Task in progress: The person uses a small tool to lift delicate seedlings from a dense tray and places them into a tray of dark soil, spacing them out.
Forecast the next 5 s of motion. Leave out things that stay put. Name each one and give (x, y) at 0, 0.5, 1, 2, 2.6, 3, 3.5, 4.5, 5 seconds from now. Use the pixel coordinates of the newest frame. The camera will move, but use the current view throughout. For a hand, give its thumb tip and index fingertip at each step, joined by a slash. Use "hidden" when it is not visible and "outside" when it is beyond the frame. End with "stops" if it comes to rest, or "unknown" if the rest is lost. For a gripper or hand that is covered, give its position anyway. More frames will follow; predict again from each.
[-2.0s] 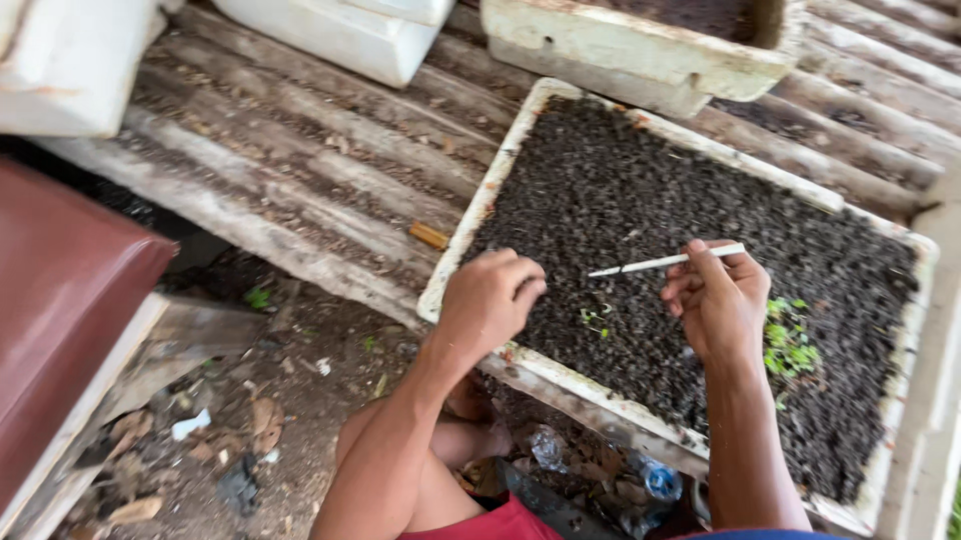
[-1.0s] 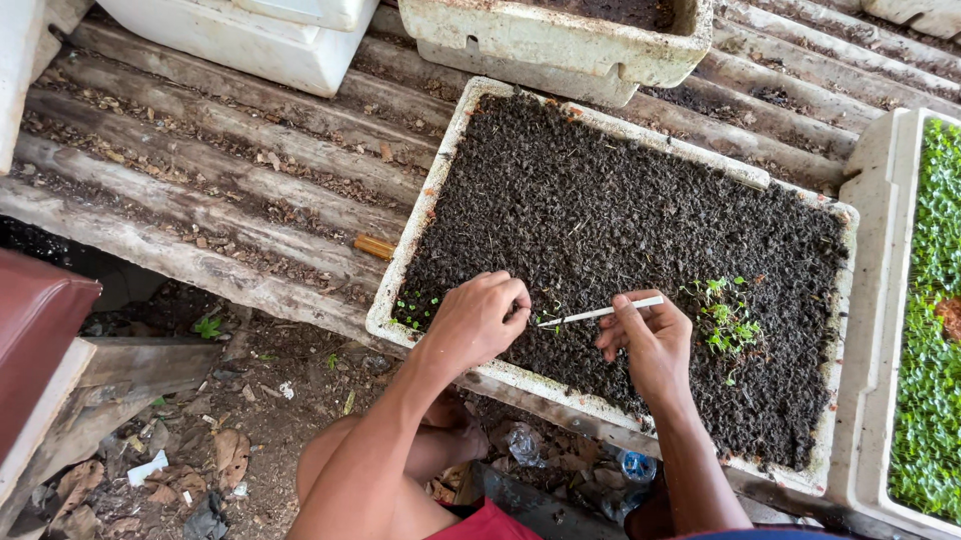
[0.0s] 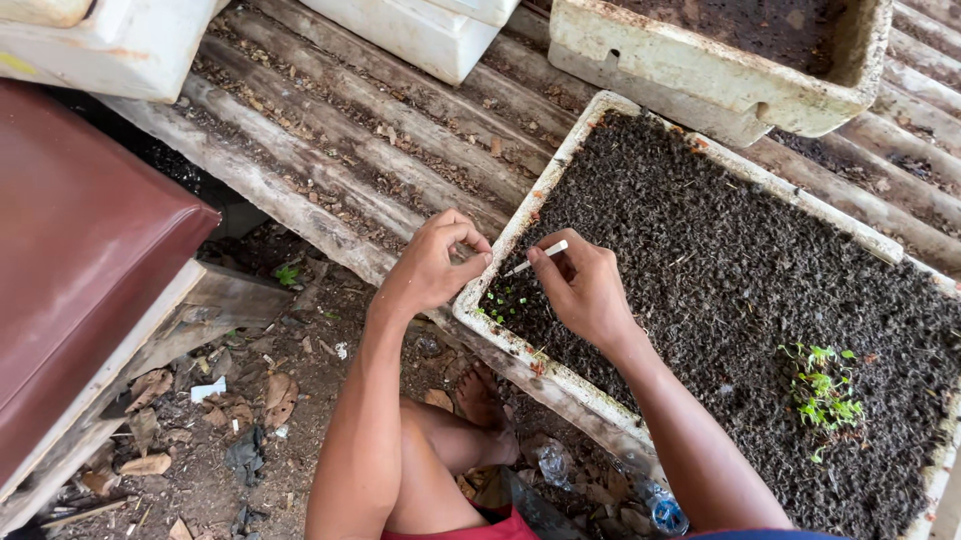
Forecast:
white pointed stick tool: (536, 256) (511, 247) (503, 240) (554, 245) (552, 247) (548, 244) (700, 285) (747, 362) (660, 297)
left hand: (484, 261)/(484, 259) (484, 259)/(477, 262) (485, 263)/(477, 266) (495, 268)/(495, 267) (495, 264)/(495, 267) (499, 260)/(496, 265) (588, 317)/(587, 313) (640, 354)/(629, 355) (556, 286)/(559, 280)
right hand: (538, 251)/(537, 257) (503, 258)/(506, 263) (494, 255)/(509, 254) (563, 226)/(564, 236) (561, 234)/(559, 243) (548, 233)/(552, 243) (734, 273)/(726, 278) (779, 352)/(773, 356) (680, 287)/(675, 294)

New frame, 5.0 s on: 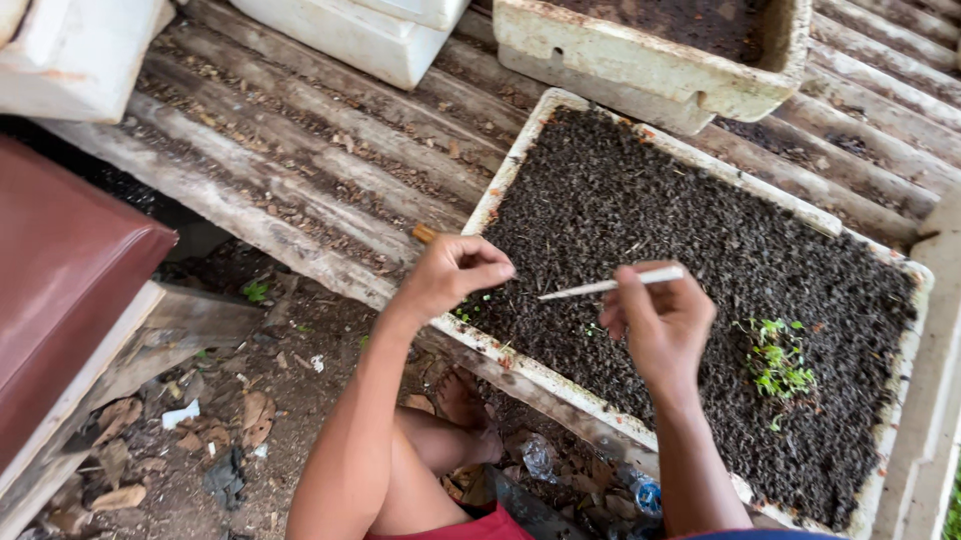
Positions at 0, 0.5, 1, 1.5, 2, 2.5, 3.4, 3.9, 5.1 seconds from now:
white pointed stick tool: (611, 283) (495, 259) (481, 255) (525, 244) (521, 248) (516, 245) (696, 304) (680, 308) (512, 264)
tiny green seedling: (517, 278) (455, 274) (458, 276) (480, 279) (475, 277) hidden hidden hidden hidden
tiny green seedling: hidden hidden hidden hidden hidden hidden hidden (572, 322) (483, 285)
left hand: (511, 280)/(514, 274) (453, 271)/(454, 267) (461, 277)/(457, 280) (486, 278)/(473, 285) (474, 267)/(473, 268) (470, 266)/(470, 268) (583, 336)/(583, 336) (563, 321)/(563, 327) (484, 282)/(480, 288)
right hand: (628, 272)/(624, 279) (490, 256)/(493, 260) (470, 267)/(480, 266) (529, 227)/(535, 238) (532, 224)/(535, 236) (516, 233)/(520, 244) (724, 290)/(716, 300) (706, 296)/(700, 305) (504, 262)/(512, 268)

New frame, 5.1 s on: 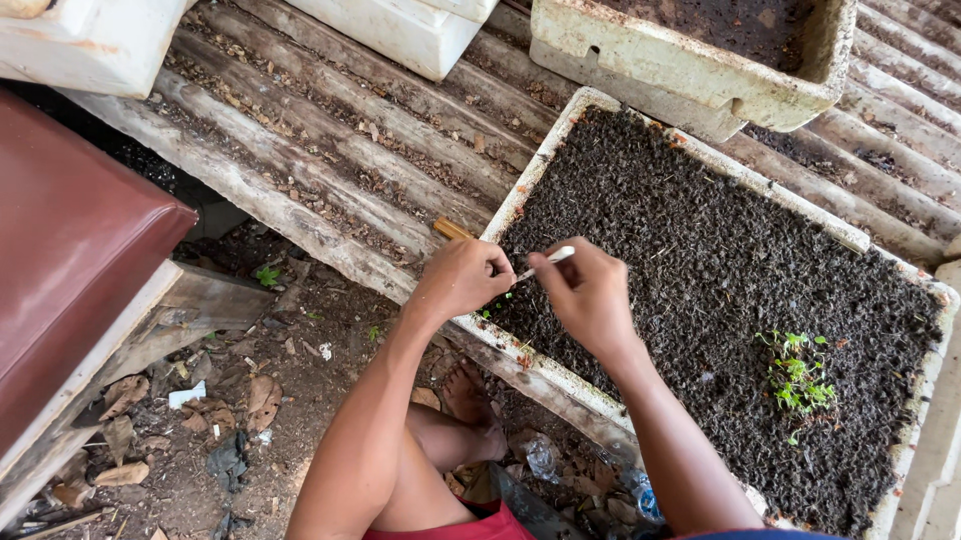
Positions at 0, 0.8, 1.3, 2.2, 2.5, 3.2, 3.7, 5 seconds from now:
white pointed stick tool: (544, 262) (563, 260) (567, 246) (752, 338) (735, 336) (578, 289) (538, 307) (515, 300)
tiny green seedling: hidden hidden hidden hidden (628, 319) (519, 298) (493, 314) (493, 321)
left hand: (514, 279)/(508, 285) (507, 271)/(507, 277) (505, 273)/(504, 278) (623, 330)/(614, 336) (619, 322)/(615, 329) (519, 295)/(518, 298) (491, 311)/(486, 316) (490, 318)/(487, 328)
right hand: (537, 260)/(543, 267) (577, 242)/(578, 254) (575, 225)/(577, 241) (788, 325)/(777, 337) (771, 322)/(758, 332) (583, 283)/(582, 284) (529, 304)/(535, 303) (498, 305)/(507, 309)

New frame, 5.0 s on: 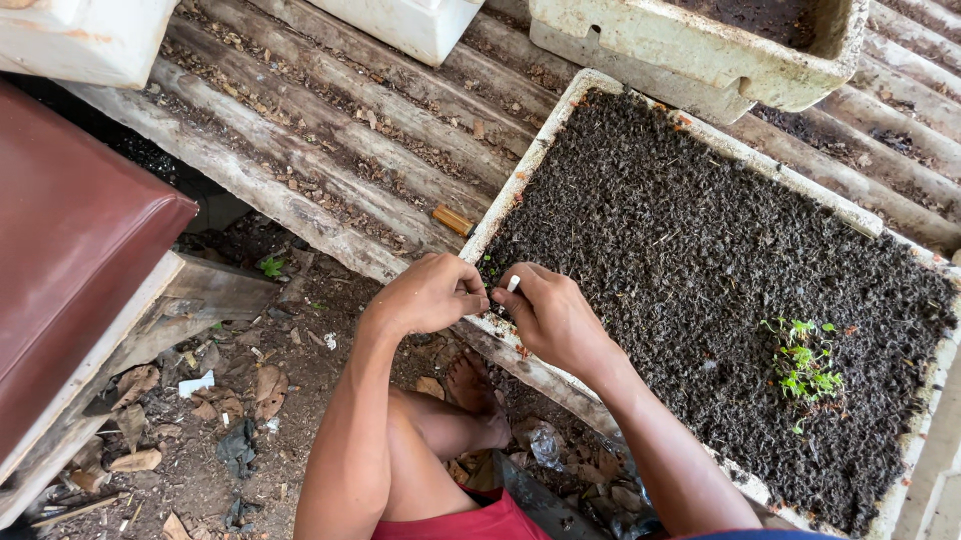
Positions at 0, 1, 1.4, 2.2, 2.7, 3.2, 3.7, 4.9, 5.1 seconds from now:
white pointed stick tool: (512, 287) (558, 315) (556, 313) (601, 306) (625, 308) (550, 297) (518, 283) (526, 278) (525, 278)
tiny green seedling: hidden hidden hidden (533, 300) (536, 296) (490, 273) (489, 280) (498, 283) (500, 284)
left hand: (487, 304)/(484, 315) (493, 306)/(493, 317) (496, 305)/(492, 323) (519, 303)/(523, 301) (527, 298)/(527, 307) (483, 276)/(480, 280) (477, 278)/(485, 279) (479, 292)/(490, 290) (481, 292)/(492, 289)
right hand: (495, 291)/(504, 295) (574, 308)/(568, 313) (571, 306)/(565, 312) (626, 299)/(618, 304) (647, 300)/(638, 309) (549, 294)/(552, 297) (509, 287)/(507, 293) (516, 271)/(523, 279) (515, 271)/(521, 280)

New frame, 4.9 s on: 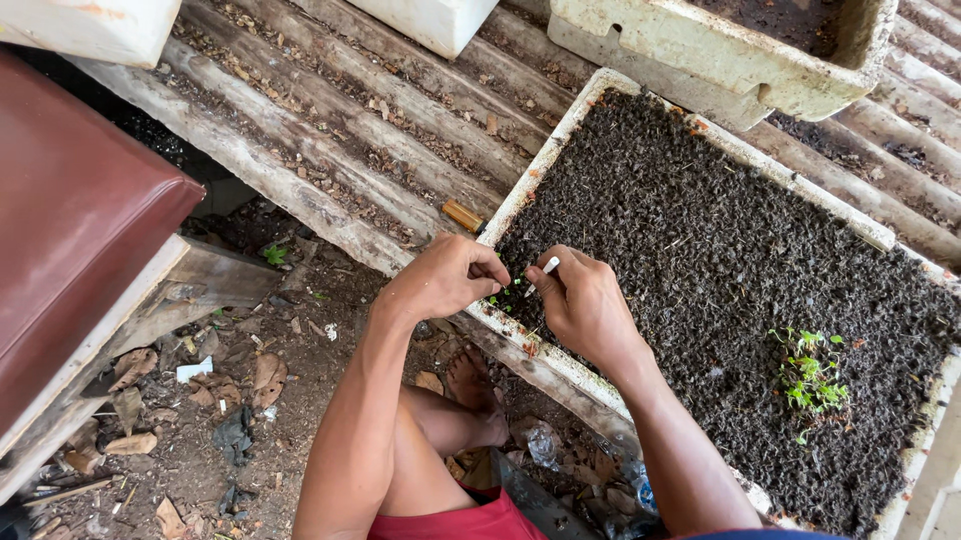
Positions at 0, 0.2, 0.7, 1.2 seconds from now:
right hand: (532, 269)/(539, 277) (531, 269)/(537, 278) (526, 277)/(528, 287) (521, 286)/(526, 288)

